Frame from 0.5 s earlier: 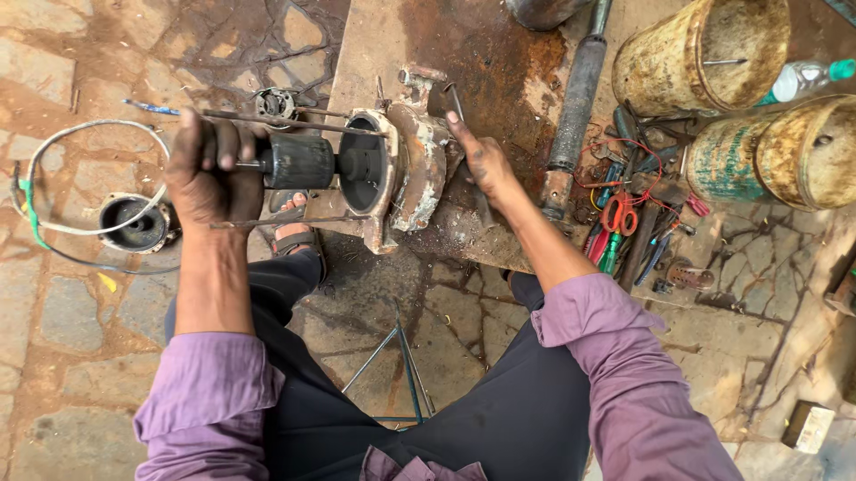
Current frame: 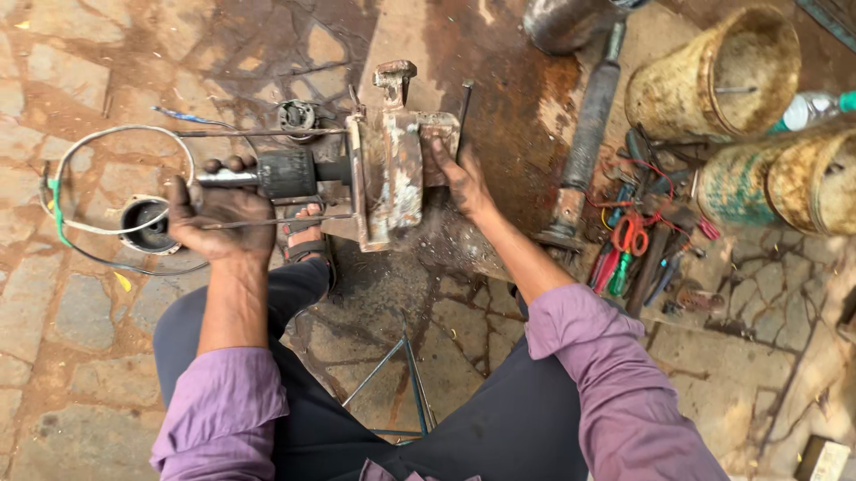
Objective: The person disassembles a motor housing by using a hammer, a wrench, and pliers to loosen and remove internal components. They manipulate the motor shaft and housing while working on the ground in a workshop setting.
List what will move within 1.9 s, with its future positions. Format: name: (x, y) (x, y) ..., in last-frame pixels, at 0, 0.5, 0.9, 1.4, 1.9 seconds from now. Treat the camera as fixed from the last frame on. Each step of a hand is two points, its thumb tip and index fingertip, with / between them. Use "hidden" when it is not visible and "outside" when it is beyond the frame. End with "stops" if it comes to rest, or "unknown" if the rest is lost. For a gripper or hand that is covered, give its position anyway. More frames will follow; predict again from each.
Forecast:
rusty motor housing with rotor shaft: (368, 167) (360, 161) (431, 161) (554, 197) (554, 191)
steel chisel: (457, 144) (453, 134) (531, 136) (783, 155) (789, 170)
left hand: (166, 177)/(208, 171) (161, 182)/(195, 200) (237, 152)/(269, 161) (433, 223)/(440, 197) (437, 210)/(442, 181)
right hand: (444, 150)/(449, 121) (431, 130)/(431, 132) (516, 148)/(510, 133) (700, 170)/(742, 168) (657, 204)/(715, 173)

